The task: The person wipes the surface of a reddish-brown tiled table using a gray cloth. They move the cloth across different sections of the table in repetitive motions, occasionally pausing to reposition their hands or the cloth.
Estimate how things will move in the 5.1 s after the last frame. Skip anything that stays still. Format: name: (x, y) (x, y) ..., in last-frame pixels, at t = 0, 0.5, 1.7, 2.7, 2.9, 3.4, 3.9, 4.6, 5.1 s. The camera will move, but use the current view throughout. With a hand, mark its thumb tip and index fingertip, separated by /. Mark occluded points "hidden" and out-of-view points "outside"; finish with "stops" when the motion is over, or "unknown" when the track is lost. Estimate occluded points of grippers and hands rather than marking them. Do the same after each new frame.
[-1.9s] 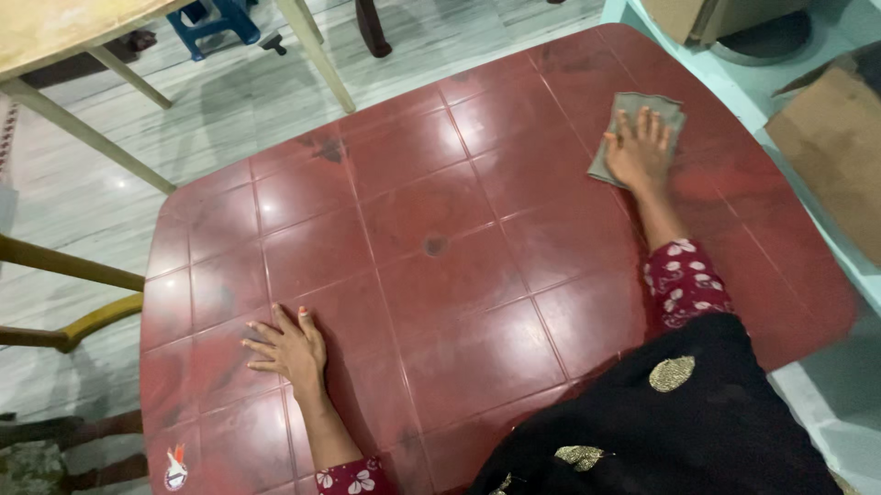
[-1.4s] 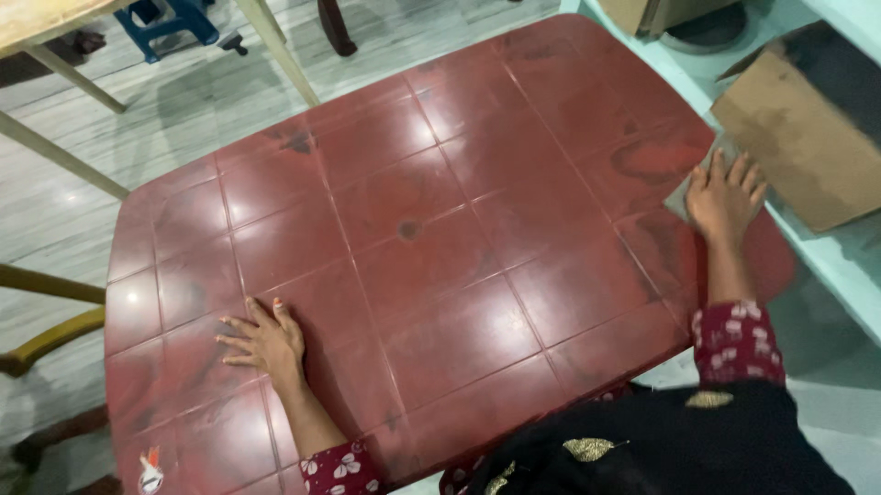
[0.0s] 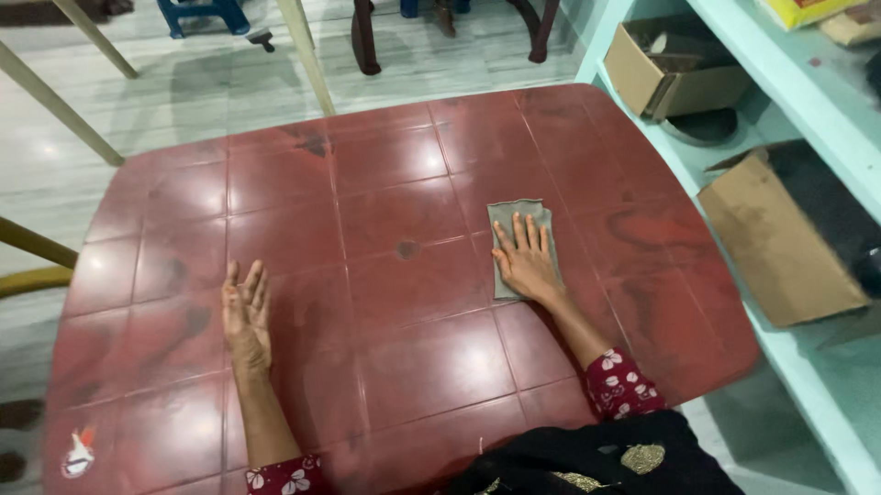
gray cloth: (522, 249) (519, 248) (520, 248) (517, 239) (516, 242) (517, 244) (462, 324) (371, 186) (511, 141)
left hand: (229, 290)/(235, 264) (296, 284)/(291, 317) (354, 283)/(354, 261) (364, 282)/(364, 260) (369, 280)/(366, 257) (362, 287)/(357, 263) (347, 285)/(343, 269) (324, 289)/(318, 275) (470, 305)/(469, 289)
right hand: (496, 253)/(499, 223) (491, 254)/(493, 224) (492, 250)/(496, 220) (489, 246)/(493, 217) (491, 246)/(493, 217) (489, 248)/(491, 219) (437, 349)/(422, 314) (348, 195)/(343, 169) (489, 139)/(496, 118)

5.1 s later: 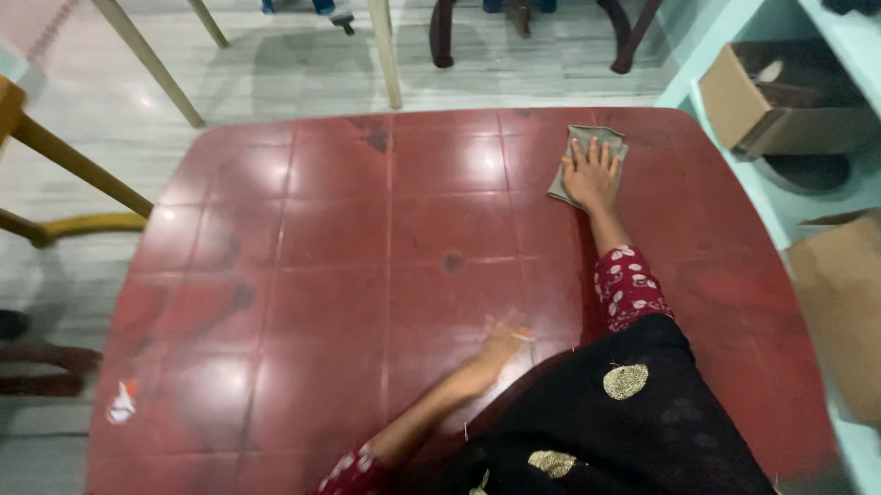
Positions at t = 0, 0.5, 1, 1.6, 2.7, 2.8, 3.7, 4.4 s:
gray cloth: (589, 166) (700, 270) (708, 329) (720, 414) (509, 197) (506, 187) (413, 176) (443, 367)
left hand: (516, 341)/(517, 320) outside (533, 410)/(554, 344) (423, 281)/(424, 264) (406, 286)/(394, 260) (407, 287)/(396, 260) (411, 281)/(401, 256) (343, 269)/(340, 255)
right hand: (565, 160)/(576, 139) (675, 256)/(687, 230) (703, 330)/(712, 297) (687, 406)/(702, 371) (483, 191)/(497, 171) (482, 181)/(496, 161) (385, 176)/(387, 155) (426, 410)/(408, 374)

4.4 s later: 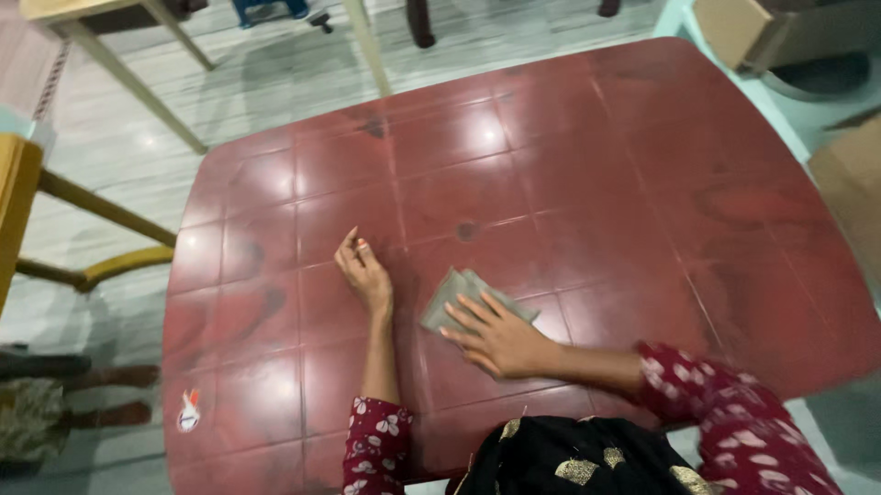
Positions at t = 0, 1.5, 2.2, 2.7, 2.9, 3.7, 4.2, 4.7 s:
gray cloth: (476, 316) (427, 213) (363, 146) (209, 223) (177, 294) (236, 425) (361, 338) (383, 246)
left hand: (360, 242)/(354, 230) (387, 230)/(380, 216) (400, 138)/(361, 126) (233, 196)/(196, 201) (182, 270)/(140, 284) (271, 389)/(221, 400) (403, 335)/(362, 313) (420, 254)/(391, 225)
right hand: (467, 359)/(444, 329) (407, 201)/(410, 176) (470, 138)/(457, 139) (468, 135)/(455, 137) (469, 140)/(455, 141) (468, 142)/(457, 141) (467, 149)/(458, 147) (458, 148)/(450, 147)

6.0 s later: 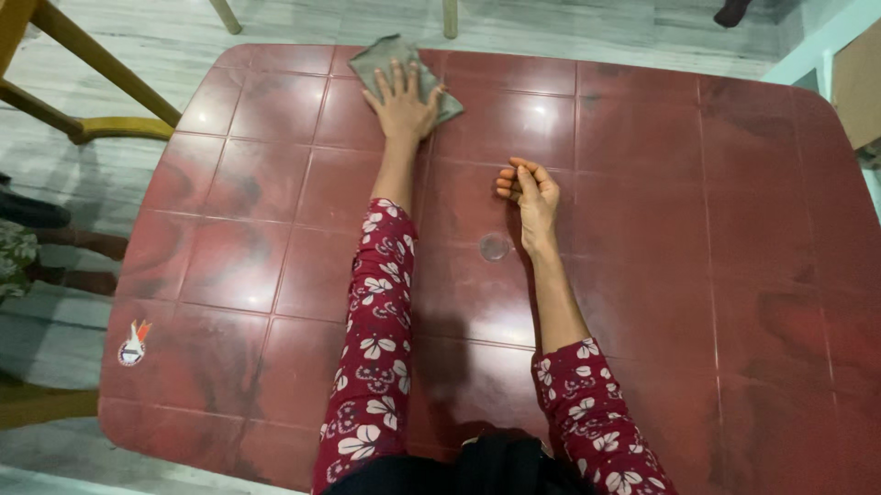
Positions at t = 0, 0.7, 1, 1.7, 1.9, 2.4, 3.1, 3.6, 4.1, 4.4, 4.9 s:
gray cloth: (403, 85) (229, 133) (172, 231) (225, 387) (303, 325) (477, 212) (487, 222) (553, 198) (837, 348) outside (644, 468)
left hand: (440, 87)/(411, 58) (263, 121)/(223, 107) (184, 208)/(137, 204) (273, 380)/(221, 361) (346, 333)/(307, 299) (509, 242)/(495, 193) (448, 201)/(431, 167) stops
right hand: (522, 167)/(513, 161) (524, 171)/(514, 165) (528, 173)/(518, 168) (535, 175)/(523, 169) (535, 175)/(524, 168) (531, 170)/(521, 164) (447, 211)/(465, 179) (516, 185)/(538, 153) (811, 309)/(859, 295) (843, 465)/outside (589, 445)/(619, 401)

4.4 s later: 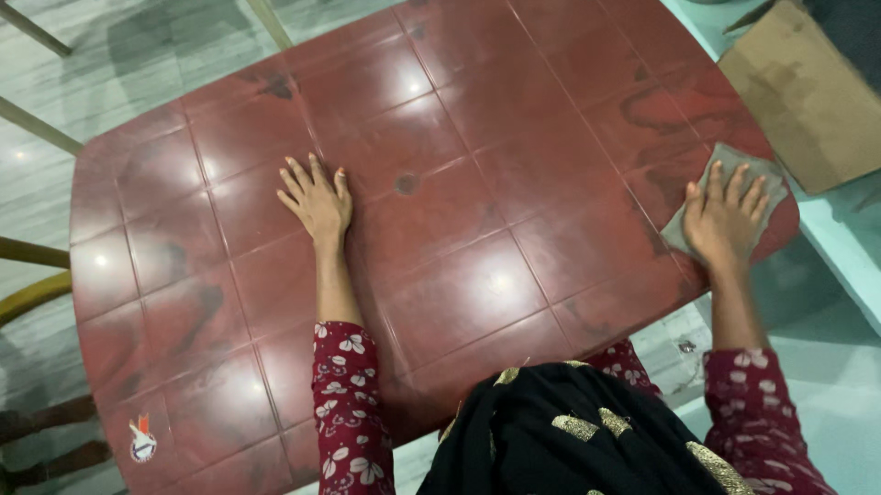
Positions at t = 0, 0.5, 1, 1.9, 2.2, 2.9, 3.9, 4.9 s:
gray cloth: (724, 206) (572, 268) (513, 197) (441, 69) (471, 45) (672, 64) (683, 236) (456, 346)
left hand: (341, 172)/(309, 155) (340, 175)/(308, 158) (341, 175)/(308, 158) (343, 182)/(311, 164) (342, 182)/(311, 164) (342, 179)/(311, 162) (341, 183)/(309, 167) (230, 215)/(237, 196)
right hand: (692, 187)/(721, 162) (530, 278)/(535, 236) (477, 210)/(476, 171) (406, 69)/(411, 43) (441, 35)/(448, 20) (651, 38)/(674, 18) (646, 228)/(664, 194) (444, 406)/(407, 371)

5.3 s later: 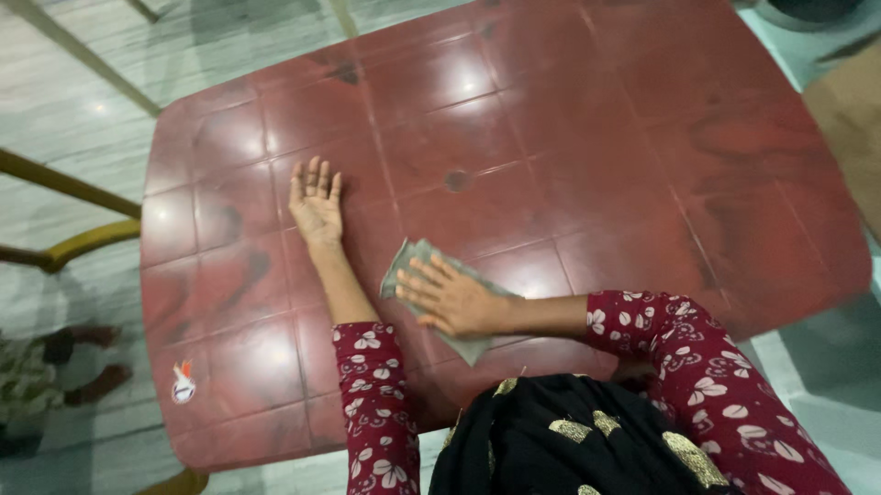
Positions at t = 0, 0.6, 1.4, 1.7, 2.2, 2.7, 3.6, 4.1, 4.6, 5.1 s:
gray cloth: (447, 300) (397, 158) (382, 137) (378, 142) (354, 156) (359, 146) (213, 193) (160, 362) (202, 412) (245, 395)
left hand: (292, 180)/(298, 164) (265, 176)/(277, 153) (276, 171)/(284, 151) (285, 166)/(290, 149) (305, 149)/(306, 137) (390, 147)/(357, 122) (230, 169)/(196, 179) (150, 336)/(128, 368) (210, 387)/(158, 416) (277, 358)/(225, 374)
right hand: (420, 322)/(399, 289) (363, 166)/(359, 133) (351, 146)/(345, 115) (348, 155)/(337, 125) (340, 157)/(314, 124) (362, 92)/(350, 82) (373, 80)/(359, 79) stops

